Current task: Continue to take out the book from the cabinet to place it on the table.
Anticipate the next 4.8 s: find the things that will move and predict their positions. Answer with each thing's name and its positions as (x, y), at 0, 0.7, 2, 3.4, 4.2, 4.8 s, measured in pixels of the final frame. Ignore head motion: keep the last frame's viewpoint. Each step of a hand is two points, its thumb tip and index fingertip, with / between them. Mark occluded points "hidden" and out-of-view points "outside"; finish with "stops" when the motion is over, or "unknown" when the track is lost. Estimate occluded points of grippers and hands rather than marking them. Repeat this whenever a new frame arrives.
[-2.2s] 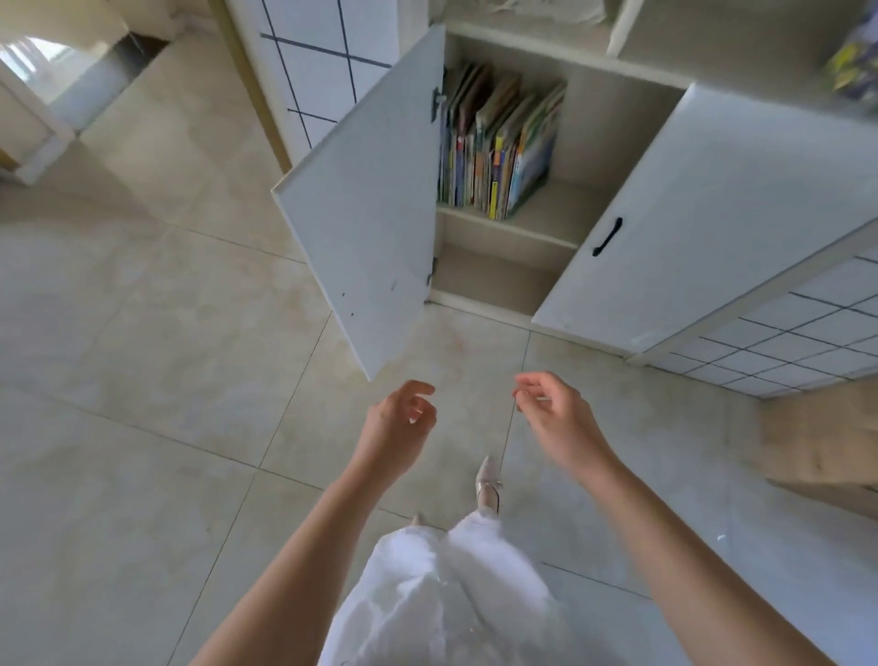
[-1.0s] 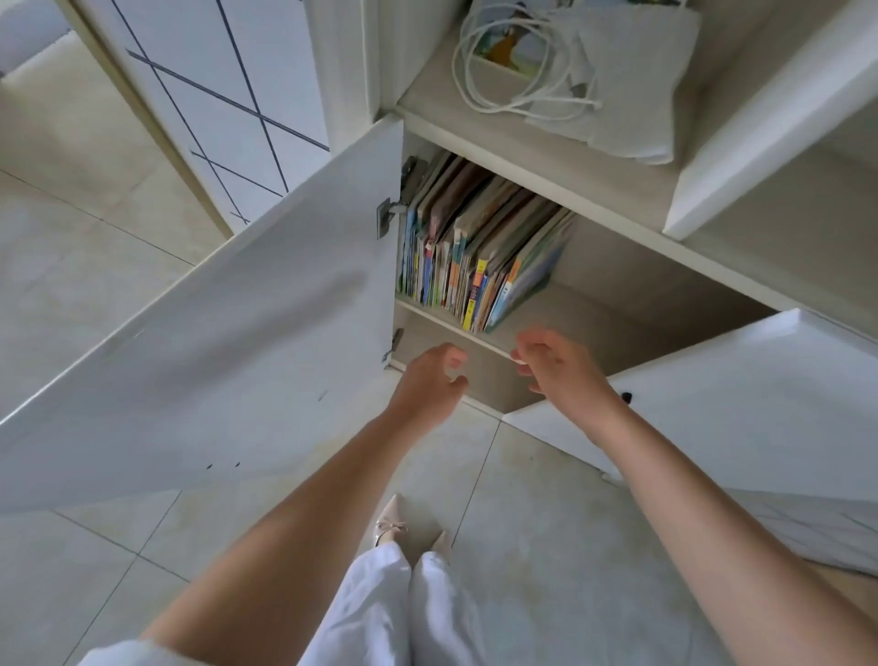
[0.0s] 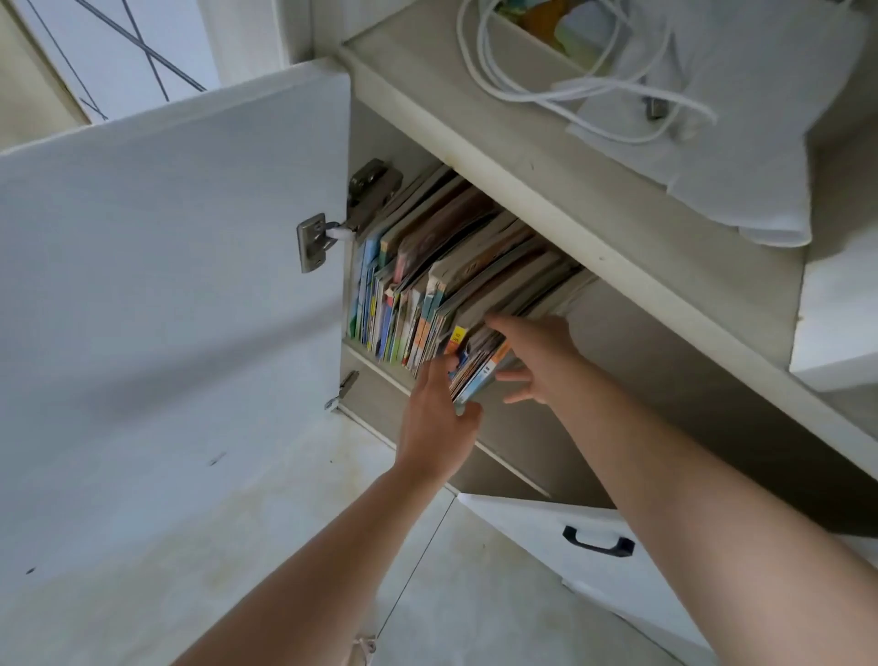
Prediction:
bunch of books with green and blue math textbook cover: (505, 343) (528, 337) (469, 414) outside hidden hidden
left hand: (472, 397)/(460, 356) (504, 386)/(487, 353) (420, 437)/(397, 393) outside/(87, 638) unknown
right hand: (476, 318)/(516, 329) (506, 340)/(532, 352) (521, 429)/(526, 388) outside/(594, 588) unknown

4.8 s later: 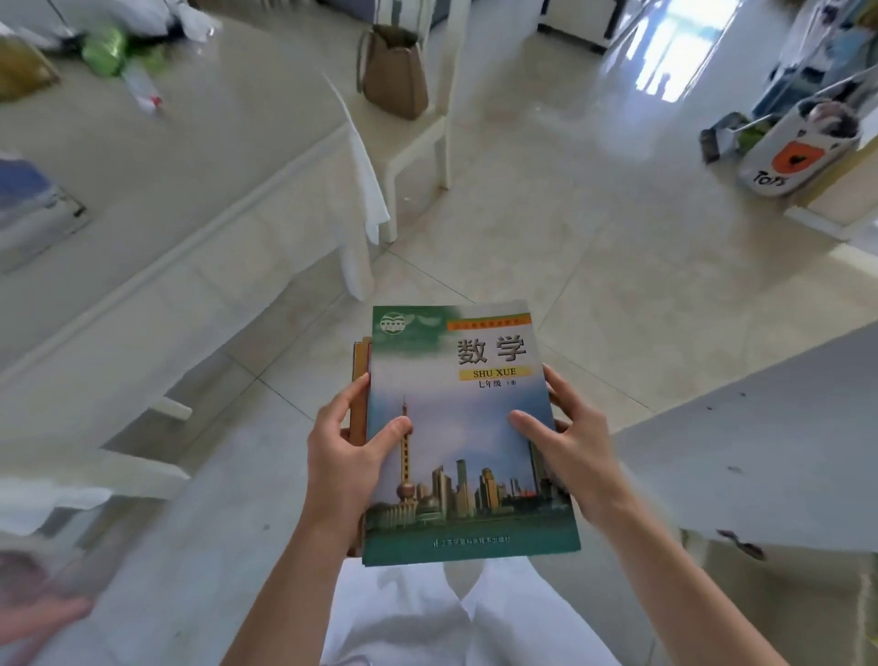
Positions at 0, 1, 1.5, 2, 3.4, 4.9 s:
bunch of books with green and blue math textbook cover: (464, 433) (172, 238) (112, 179) (89, 122) (108, 113) outside
left hand: (408, 417)/(373, 374) (122, 250)/(73, 239) (61, 192)/outside (46, 144)/(20, 140) (79, 122)/(64, 130) outside
right hand: (513, 415)/(532, 361) (197, 206)/(212, 181) (139, 156)/(140, 150) (135, 118)/(125, 91) (158, 115)/(143, 97) outside

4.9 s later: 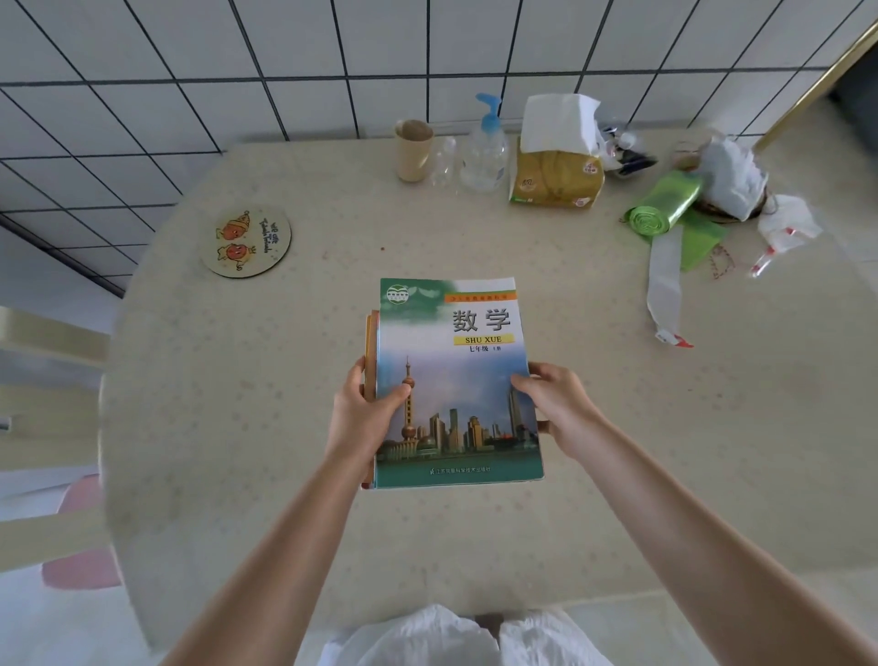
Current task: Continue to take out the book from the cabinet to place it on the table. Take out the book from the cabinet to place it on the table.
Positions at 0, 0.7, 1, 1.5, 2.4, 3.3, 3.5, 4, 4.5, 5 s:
bunch of books with green and blue math textbook cover: (454, 382) (454, 364) (456, 372) (454, 377) hidden hidden hidden hidden hidden hidden
left hand: (408, 382)/(384, 359) (409, 365)/(379, 346) (412, 370)/(382, 349) (431, 393)/(409, 339) outside unknown
right hand: (516, 380)/(507, 374) (500, 377)/(501, 356) (502, 383)/(496, 365) (533, 416)/(553, 387) outside unknown

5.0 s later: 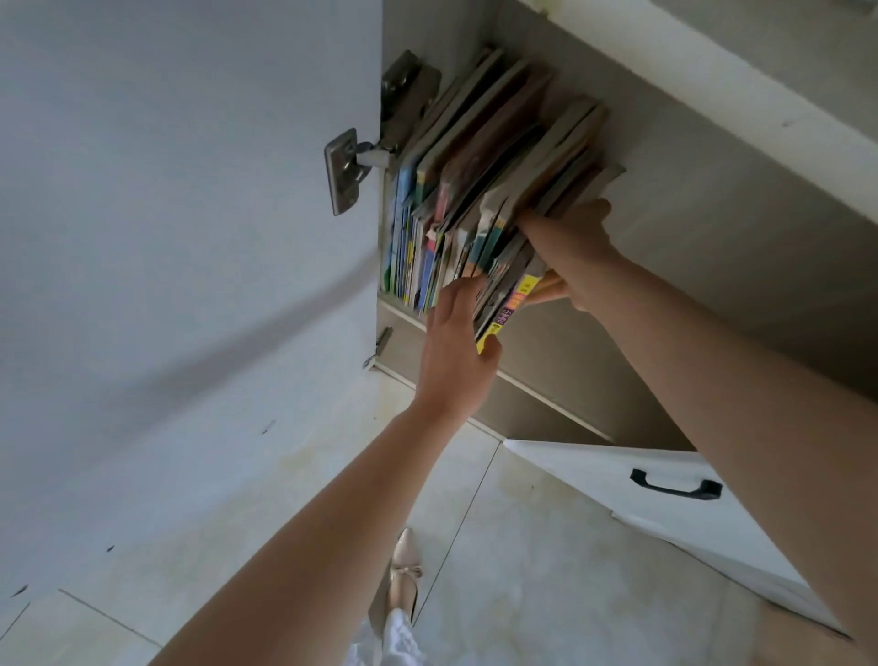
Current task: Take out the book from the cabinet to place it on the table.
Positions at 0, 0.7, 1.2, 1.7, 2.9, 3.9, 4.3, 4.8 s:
bunch of books with yellow cartoon workbook cover: (532, 264) (549, 257) (565, 261) (577, 272) (483, 359) (479, 621) outside hidden
left hand: (487, 339)/(482, 276) (508, 334)/(502, 279) (541, 337)/(510, 277) (550, 329)/(527, 282) (443, 411)/(432, 381) outside/(312, 547) outside unknown
right hand: (508, 211)/(570, 207) (513, 230)/(577, 212) (533, 235)/(589, 223) (546, 257)/(603, 243) (538, 378)/(548, 319) outside/(621, 574) outside unknown

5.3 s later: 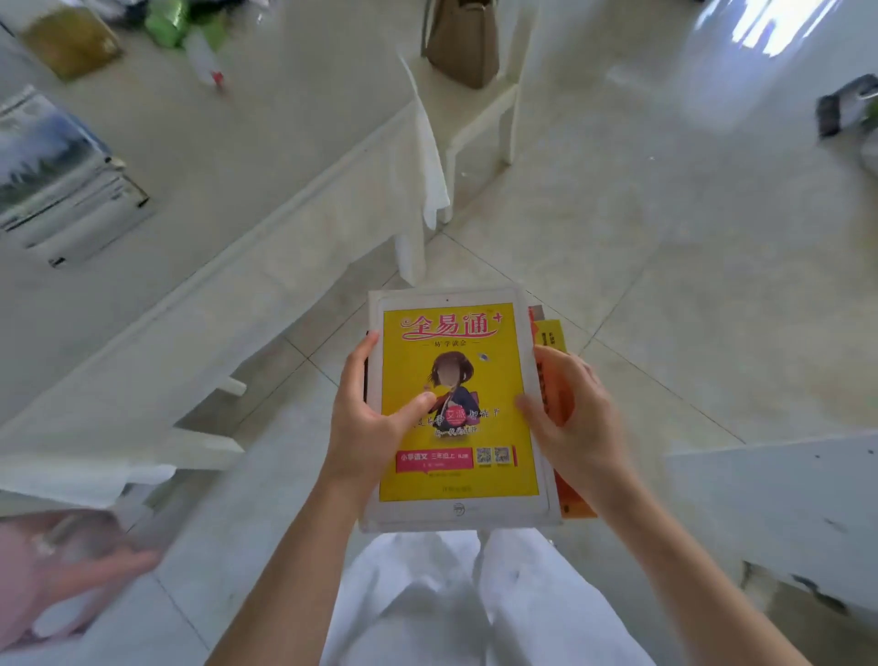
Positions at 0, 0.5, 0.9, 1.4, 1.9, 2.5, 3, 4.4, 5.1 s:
bunch of books with yellow cartoon workbook cover: (462, 409) (334, 321) (271, 257) (201, 200) (197, 145) (216, 143) (233, 154) (197, 167) (192, 173)
left hand: (431, 391)/(382, 331) (271, 293)/(210, 264) (202, 225)/(139, 214) (108, 144)/(49, 137) (132, 92)/(50, 86) (170, 112)/(140, 116) (186, 149)/(149, 126) (144, 137)/(122, 168) (150, 156)/(130, 179)
right hand: (522, 399)/(529, 354) (354, 273)/(348, 235) (264, 190)/(265, 143) (171, 137)/(193, 141) (171, 74)/(187, 77) (226, 98)/(209, 68) (226, 107)/(219, 88) (180, 109)/(191, 118) (188, 115)/(182, 107)

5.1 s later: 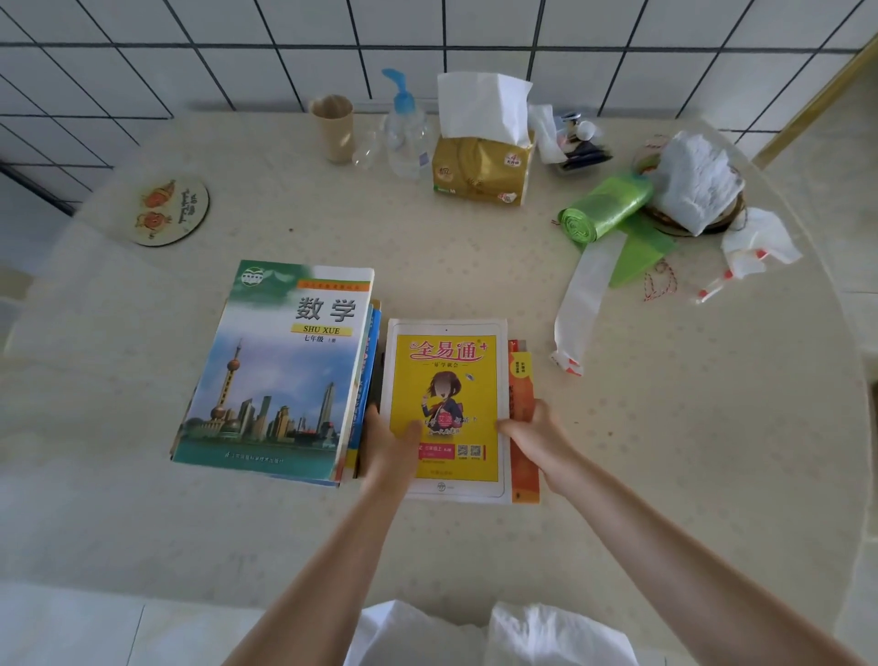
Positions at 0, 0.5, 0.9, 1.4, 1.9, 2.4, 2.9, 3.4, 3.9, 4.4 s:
left hand: (416, 421)/(380, 407) (434, 443)/(398, 396) (427, 477)/(422, 425) (431, 637)/(446, 643) outside outside unknown
right hand: (497, 422)/(499, 411) (515, 443)/(533, 407) (502, 509)/(520, 470) outside outside outside unknown

